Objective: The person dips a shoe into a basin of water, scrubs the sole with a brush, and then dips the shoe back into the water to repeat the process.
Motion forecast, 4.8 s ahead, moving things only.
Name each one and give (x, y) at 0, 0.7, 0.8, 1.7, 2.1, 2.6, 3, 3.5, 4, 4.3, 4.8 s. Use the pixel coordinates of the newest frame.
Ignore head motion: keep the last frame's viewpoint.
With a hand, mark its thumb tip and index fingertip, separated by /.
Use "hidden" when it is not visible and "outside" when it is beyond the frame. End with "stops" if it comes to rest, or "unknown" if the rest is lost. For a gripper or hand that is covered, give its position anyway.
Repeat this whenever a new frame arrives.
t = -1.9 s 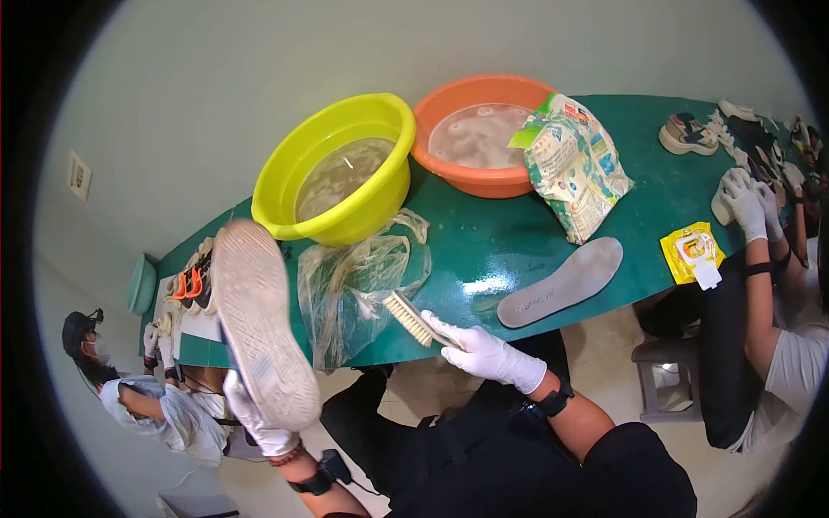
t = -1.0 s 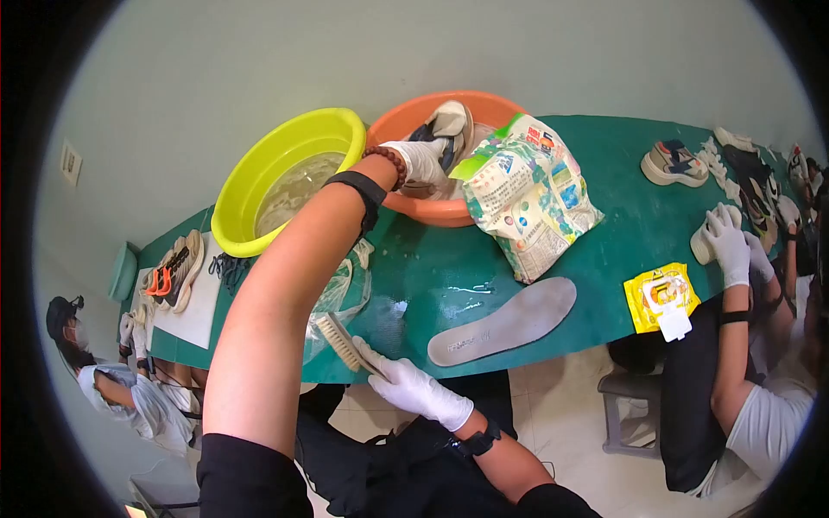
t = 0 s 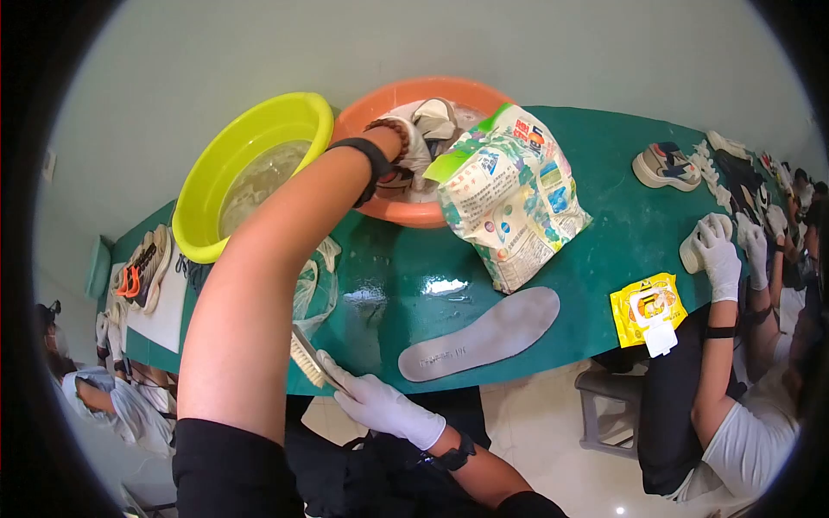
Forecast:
white and navy sneaker: (431, 132) (381, 137) (365, 126) (357, 126) (346, 121) (353, 125) (222, 148) (221, 363) (235, 348) stops
cream scrub brush: (315, 361) (310, 361) (313, 361) (314, 361) (312, 362) (312, 362) (313, 360) (318, 357) (303, 359) (250, 402) (245, 401)
left hand: (414, 173)/(409, 155) (380, 110)/(384, 118) (367, 85)/(374, 108) (365, 99)/(344, 94) (344, 84)/(325, 78) (353, 89)/(340, 88) (170, 132)/(196, 121) (204, 387)/(212, 367) (216, 371)/(230, 354) stops
right hand: (341, 396)/(325, 349) (342, 395)/(327, 353) (340, 394)/(326, 350) (340, 394)/(325, 351) (339, 394)/(324, 351) (338, 396)/(324, 352) (339, 396)/(326, 352) (339, 398)/(329, 354) (318, 388)/(317, 349) (276, 417)/(252, 384) (256, 407)/(268, 395)

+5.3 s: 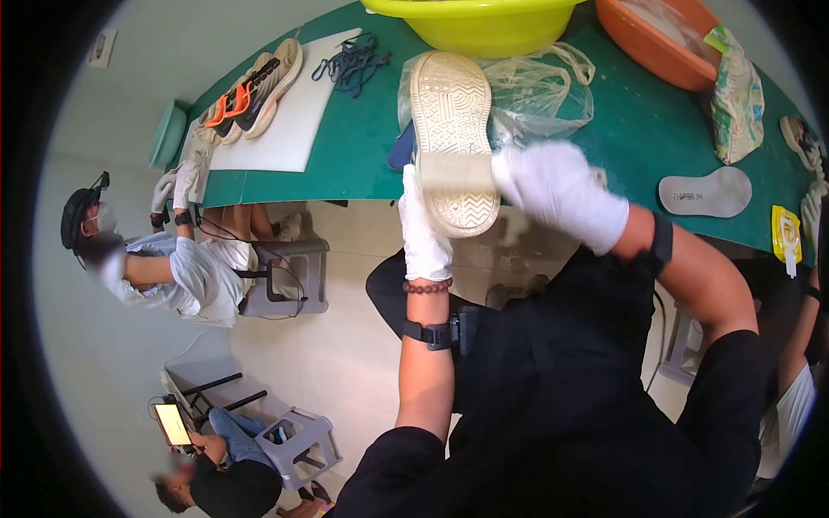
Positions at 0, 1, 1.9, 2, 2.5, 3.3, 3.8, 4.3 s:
cream scrub brush: (473, 172) (479, 92) (457, 146) (479, 90) (444, 200) (439, 232) (463, 213) (463, 167)
left hand: (405, 171)/(437, 156) (394, 163)/(424, 153) (391, 159)/(423, 145) (392, 160)/(423, 147) (395, 161)/(421, 152) (398, 157)/(430, 148) (396, 157)/(422, 148) (392, 159)/(417, 152)
right hand: (508, 176)/(514, 172) (502, 117)/(514, 112) (493, 157)/(494, 159) (504, 111)/(508, 112) (478, 210)/(479, 205) (470, 220)/(484, 206) (495, 215)/(501, 209) (494, 196)/(498, 185)

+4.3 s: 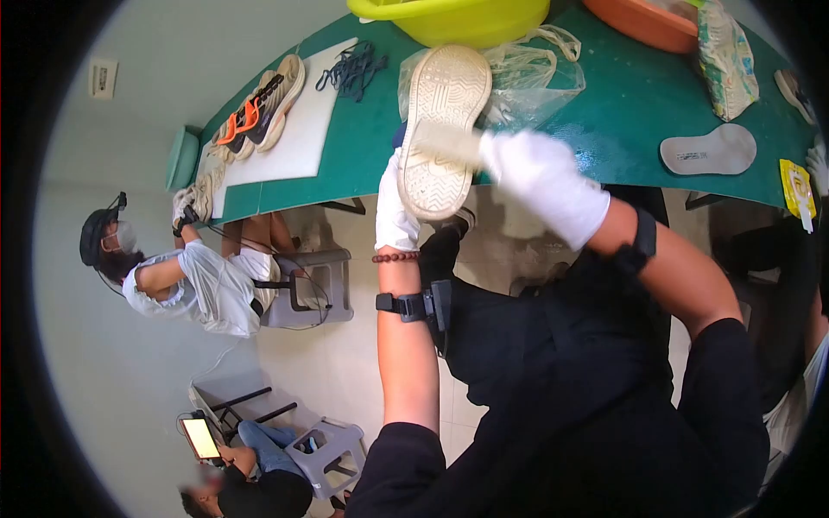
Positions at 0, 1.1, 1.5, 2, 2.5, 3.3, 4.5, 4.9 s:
cream scrub brush: (462, 146) (464, 116) (478, 79) (489, 125) (472, 156) (460, 210) (464, 101) (480, 76)
right hand: (495, 171)/(498, 160) (497, 127)/(503, 126) (510, 99)/(512, 99) (509, 141)/(519, 141) (498, 150)/(466, 125) (497, 225)/(451, 203) (485, 126)/(470, 92) (492, 96)/(483, 64)

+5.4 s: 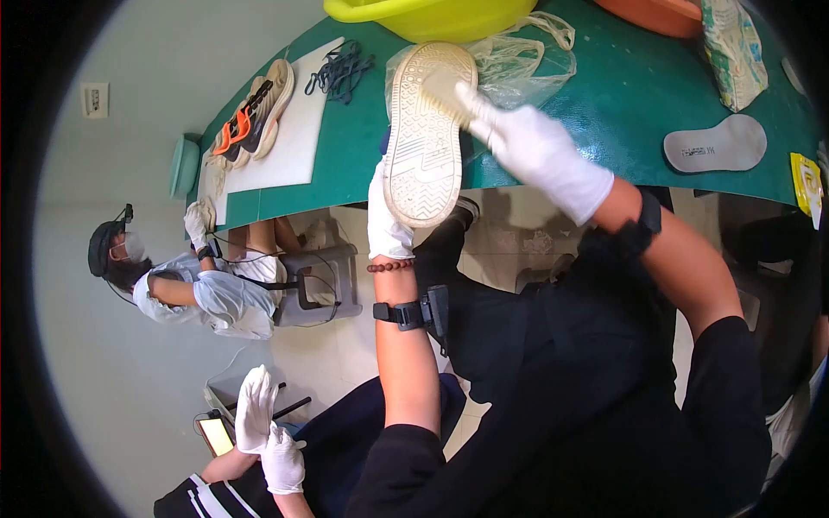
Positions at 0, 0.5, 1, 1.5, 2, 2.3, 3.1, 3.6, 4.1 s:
white and navy sneaker: (427, 135) (426, 139) (426, 142) (426, 138) (426, 137) (425, 132) (422, 129) (420, 129) (447, 122)
cream scrub brush: (459, 104) (477, 131) (490, 111) (481, 116) (473, 185) (470, 88) (460, 69) (520, 101) (604, 115)
left hand: (384, 160)/(406, 144) (384, 160)/(409, 143) (389, 154)/(413, 138) (387, 159)/(409, 142) (400, 171)/(407, 156) (379, 165)/(401, 149) (379, 159)/(401, 142) (378, 163)/(397, 146) (393, 155)/(418, 144)
right hand: (477, 127)/(460, 86) (496, 140)/(480, 118) (512, 134)/(492, 102) (503, 136)/(506, 128) (503, 203)/(469, 174) (486, 112)/(468, 76) (473, 87)/(466, 63) (546, 132)/(526, 88) (625, 151)/(608, 110)

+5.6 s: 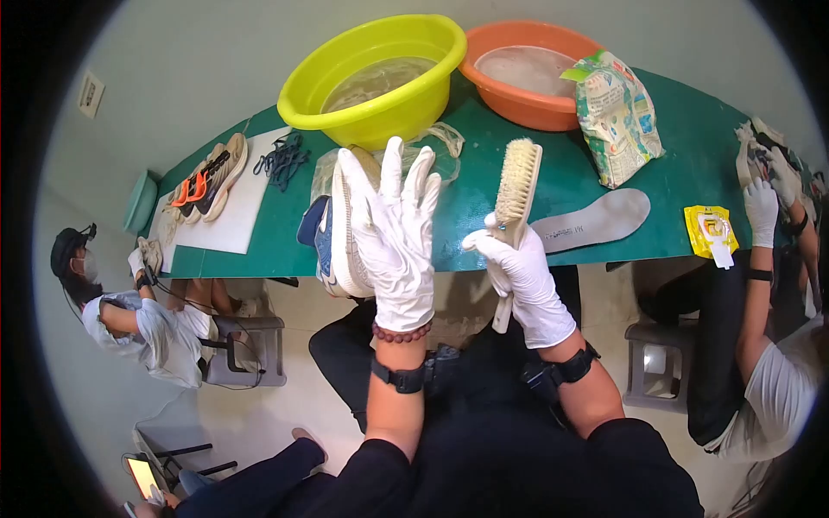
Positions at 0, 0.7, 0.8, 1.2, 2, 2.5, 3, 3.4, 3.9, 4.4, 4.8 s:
cream scrub brush: (516, 205) (495, 223) (496, 229) (530, 215) (518, 210) (540, 196) (526, 211) (528, 198) (525, 207) (513, 223) (507, 230)
left hand: (348, 190)/(349, 148) (363, 194)/(377, 144) (367, 188)/(379, 140) (355, 199)/(373, 142) (364, 225)/(395, 165) (381, 235)/(398, 166) (402, 251)/(391, 173) (431, 255)/(392, 175) (492, 276)/(418, 177) (437, 258)/(393, 174) (435, 238)/(400, 164)
right hand: (479, 238)/(488, 223) (453, 269)/(466, 255) (456, 276)/(472, 266) (480, 258)/(496, 246) (469, 255)/(484, 237) (485, 238)/(498, 222) (472, 252)/(483, 239) (471, 242)/(486, 227) (470, 248)/(483, 238) (459, 275)/(475, 255) (462, 285)/(469, 273)

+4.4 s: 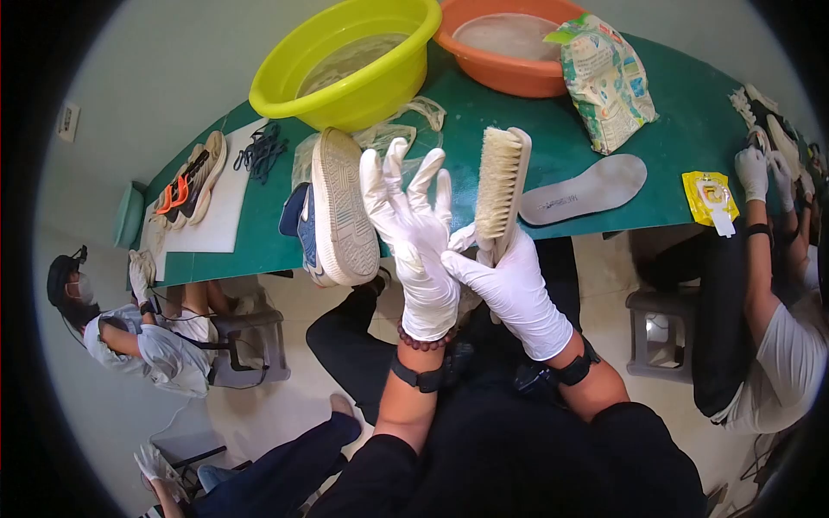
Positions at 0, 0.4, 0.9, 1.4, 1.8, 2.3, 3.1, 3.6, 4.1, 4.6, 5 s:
white and navy sneaker: (333, 210) (333, 210) (333, 209) (343, 202) (370, 204) (371, 207) (372, 206) (376, 205) (375, 205) (381, 206) (387, 204)
cream scrub brush: (500, 197) (494, 204) (460, 193) (374, 223) (399, 143) (363, 202) (392, 165) (393, 156) (378, 216) (367, 231) (364, 214)
left hand: (412, 244)/(363, 154) (408, 222)/(370, 142) (301, 260)/(281, 240) (298, 213)/(322, 205) (324, 214)/(345, 209) (330, 212)/(347, 206) (329, 216)/(347, 212) (325, 218)/(345, 215) (325, 218)/(344, 214) (325, 219)/(343, 216) (329, 220)/(345, 221)
right hand: (446, 256)/(462, 234) (449, 267)/(455, 254) (467, 227)/(477, 193) (399, 255)/(378, 214) (424, 174)/(395, 138) (384, 237)/(356, 198) (409, 199)/(395, 162) (405, 193)/(395, 156) (398, 264)/(382, 211) (387, 272)/(365, 226) (386, 249)/(367, 207)

